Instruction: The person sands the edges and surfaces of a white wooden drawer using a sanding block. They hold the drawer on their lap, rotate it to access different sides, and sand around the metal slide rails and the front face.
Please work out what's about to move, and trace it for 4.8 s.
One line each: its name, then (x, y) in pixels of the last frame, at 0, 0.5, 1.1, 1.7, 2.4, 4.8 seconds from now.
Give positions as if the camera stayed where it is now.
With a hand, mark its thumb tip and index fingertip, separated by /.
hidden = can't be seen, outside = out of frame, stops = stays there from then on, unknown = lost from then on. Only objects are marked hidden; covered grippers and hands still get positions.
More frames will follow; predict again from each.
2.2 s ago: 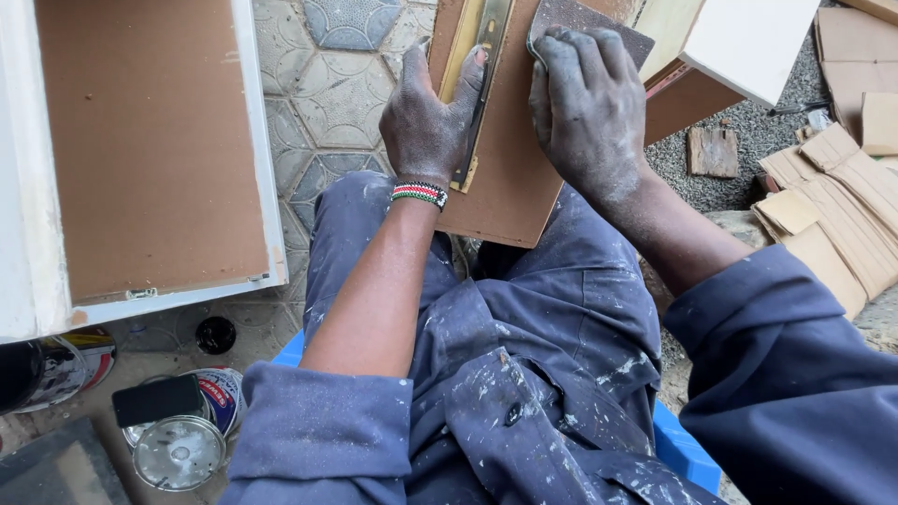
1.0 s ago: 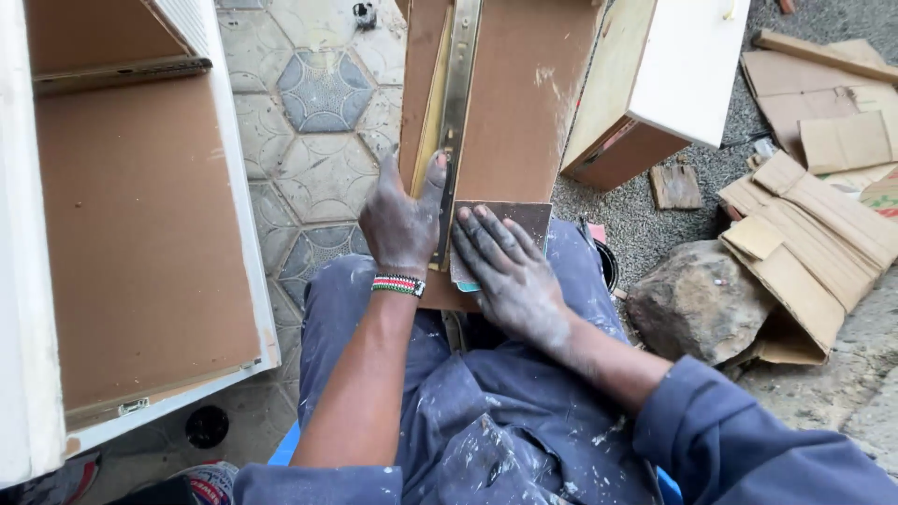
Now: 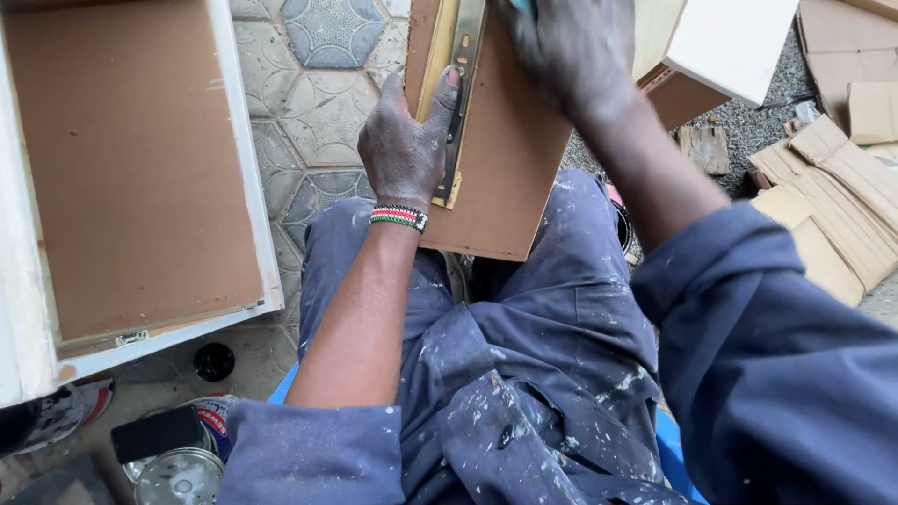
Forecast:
wooden drawer with white front and metal slide rail: (505, 84) (508, 80) (538, 13) (529, 25) (532, 22) (507, 74)
dark sanding block: hidden hidden (581, 76) (537, 170) (567, 137) (551, 124)
left hand: (457, 75)/(421, 97) (457, 80)/(420, 97) (447, 73)/(444, 100) outside (506, 15)/outside (466, 37)/(406, 10)

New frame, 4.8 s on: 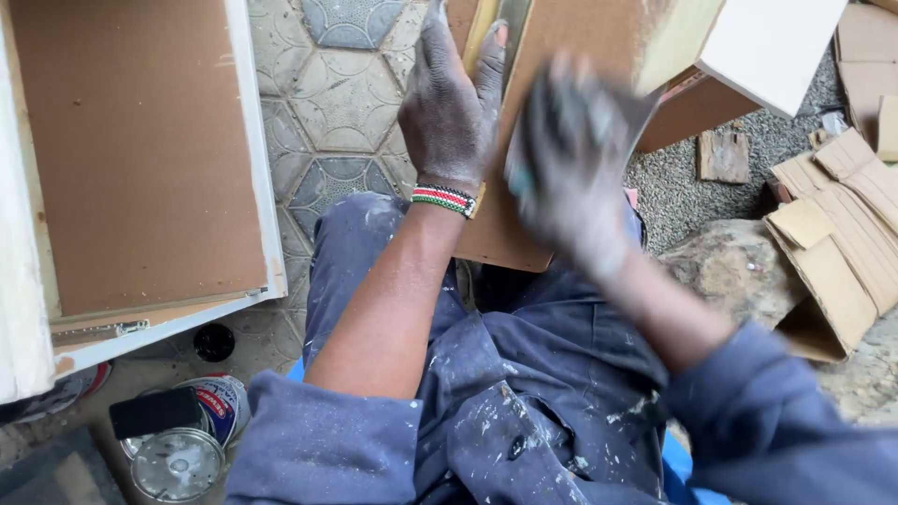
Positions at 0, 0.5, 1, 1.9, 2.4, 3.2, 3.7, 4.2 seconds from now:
wooden drawer with white front and metal slide rail: (540, 77) (531, 92) (539, 84) (558, 52) (560, 72) (547, 49) (552, 72) hidden
dark sanding block: (582, 133) hidden hidden (574, 151) (562, 179) (576, 107) (545, 171) (575, 153)
left hand: (501, 35)/(439, 2) (501, 36)/(439, 4) (499, 40)/(439, 8) (506, 4)/outside (499, 12)/outside (490, 34)/outside (488, 41)/(449, 40) unknown

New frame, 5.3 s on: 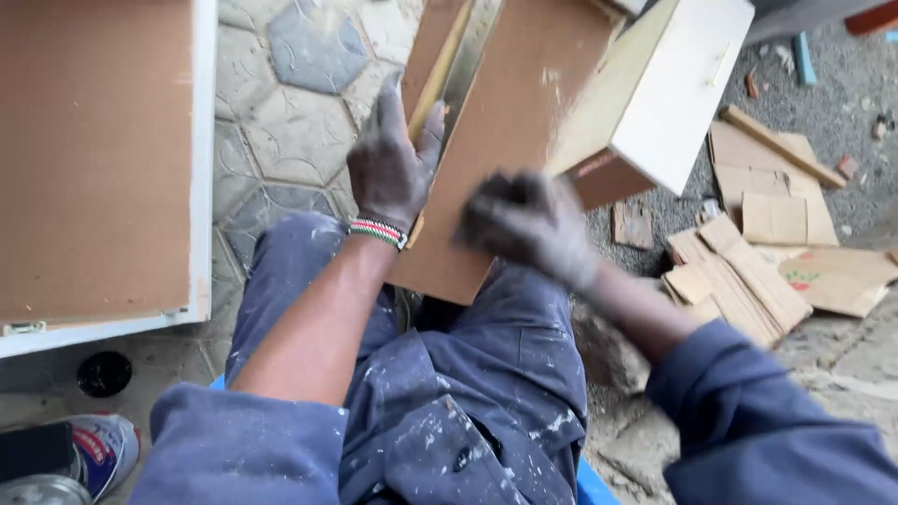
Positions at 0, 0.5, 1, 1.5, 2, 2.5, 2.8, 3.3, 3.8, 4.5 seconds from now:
wooden drawer with white front and metal slide rail: (498, 126) (499, 127) (488, 137) (497, 137) (499, 136) (484, 146) (496, 148) (496, 148) (488, 132) (492, 135)
dark sanding block: (494, 213) (599, 108) (504, 169) (471, 238) (493, 196) (503, 207) (485, 178) (333, 124) (394, 133) (386, 126)
left hand: (439, 114)/(393, 81) (439, 113)/(397, 82) (435, 119)/(390, 83) (416, 118)/(394, 89) (412, 123)/(408, 115) (405, 132)/(403, 123) (411, 148)/(416, 150) (334, 116)/(340, 107) (393, 128)/(412, 107) (438, 125)/(330, 83)
right hand: (503, 212)/(499, 192) (568, 117)/(591, 97) (497, 150)/(499, 148) (476, 225)/(448, 216) (465, 208)/(484, 167) (514, 179)/(513, 154) (514, 139)/(511, 114) (537, 71)/(579, 30) outside outside

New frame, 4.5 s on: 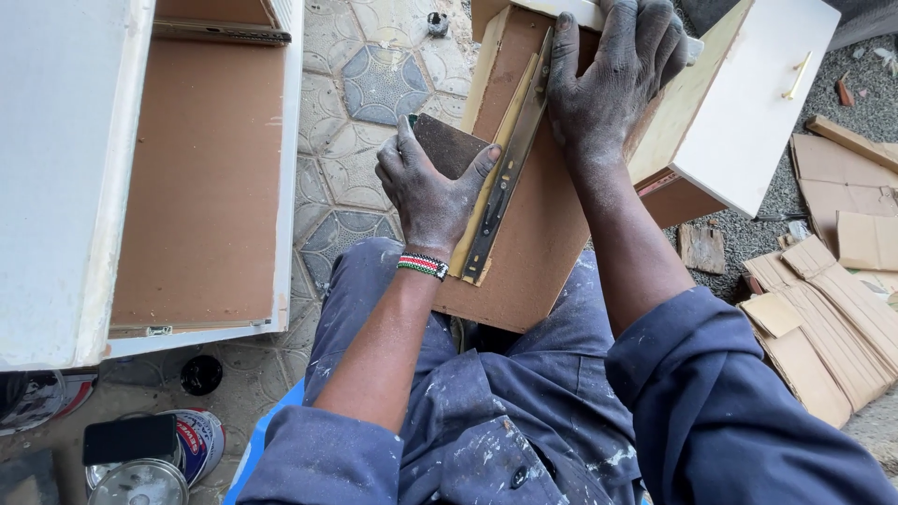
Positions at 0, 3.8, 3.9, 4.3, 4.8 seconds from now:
wooden drawer with white front and metal slide rail: (547, 161) (543, 136) stops
dark sanding block: (449, 154) (403, 242) (404, 244) (409, 235) (454, 253)
left hand: (496, 151)/(401, 119) (441, 226)/(355, 217) (442, 227)/(357, 216) (443, 211)/(361, 207) (481, 228)/(401, 219)
right hand: (569, 22)/(603, 7) (578, 41)/(578, 45) unknown

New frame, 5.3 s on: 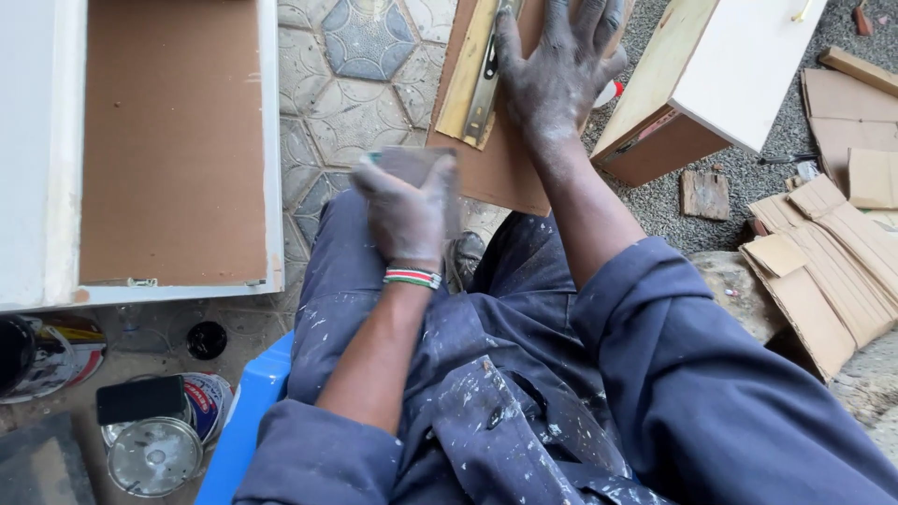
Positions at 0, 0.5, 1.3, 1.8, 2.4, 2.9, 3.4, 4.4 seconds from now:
wooden drawer with white front and metal slide rail: (526, 70) (522, 74) (517, 85) (522, 78) (532, 52) (532, 59) (521, 57) (507, 71)
dark sanding block: (417, 187) (453, 197) (412, 194) (383, 185) (487, 174) (483, 187) (496, 193) (526, 211)
left hand: (463, 165)/(380, 159) (488, 181)/(416, 167) (461, 175)/(382, 164) (396, 149)/(326, 159) (445, 124)/(447, 139) (460, 138)/(460, 149) (493, 89)/(489, 56) (575, 56)/outside
right hand: (508, 16)/outside (501, 26)/outside (493, 37)/(544, 1) (495, 55)/outside (531, 166)/(525, 142) (509, 176)/(577, 135) (509, 177)/(540, 152) (544, 176)/(557, 168)

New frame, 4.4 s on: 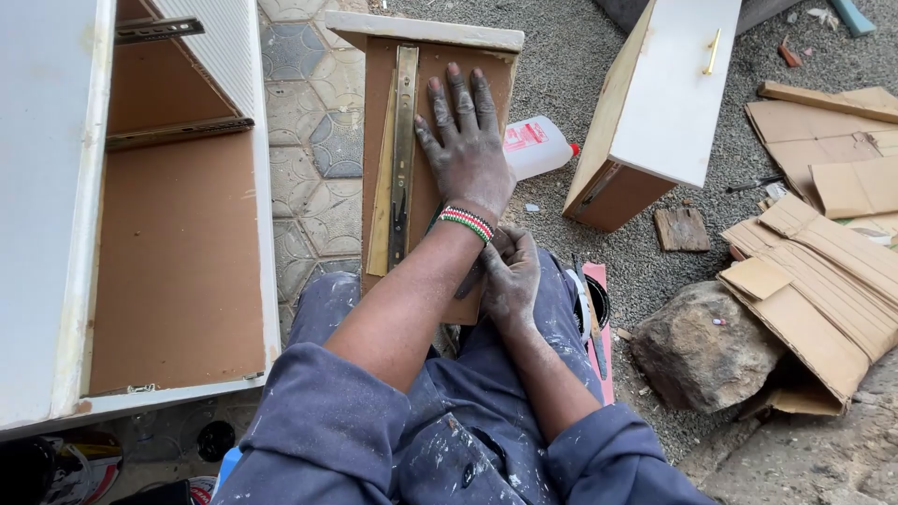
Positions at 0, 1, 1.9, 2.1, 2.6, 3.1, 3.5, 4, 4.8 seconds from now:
wooden drawer with white front and metal slide rail: (432, 161) (366, 139) (366, 151) (363, 149) (356, 134) (343, 145) (340, 159) (346, 160) (366, 157)
dark sanding block: (474, 274) (497, 220) (582, 216) (560, 204) (480, 100) (462, 90) (425, 99) (427, 81) (455, 69)
left hand: (488, 141)/(477, 71) (334, 143)/(340, 64) (314, 182)/(291, 120) (322, 189)/(282, 129) (298, 206)/(270, 172) (385, 114)/(375, 82) (316, 156)/(301, 118) (356, 180)/(320, 111) (333, 189)/(313, 140)
right hand: (483, 241)/(496, 232) (517, 218)/(529, 215) (592, 224)/(603, 228) (568, 217)/(579, 217) (480, 109)/(481, 69) (454, 108)/(444, 77) (424, 111)/(417, 84) (422, 99)/(422, 61) (465, 89)/(476, 95)

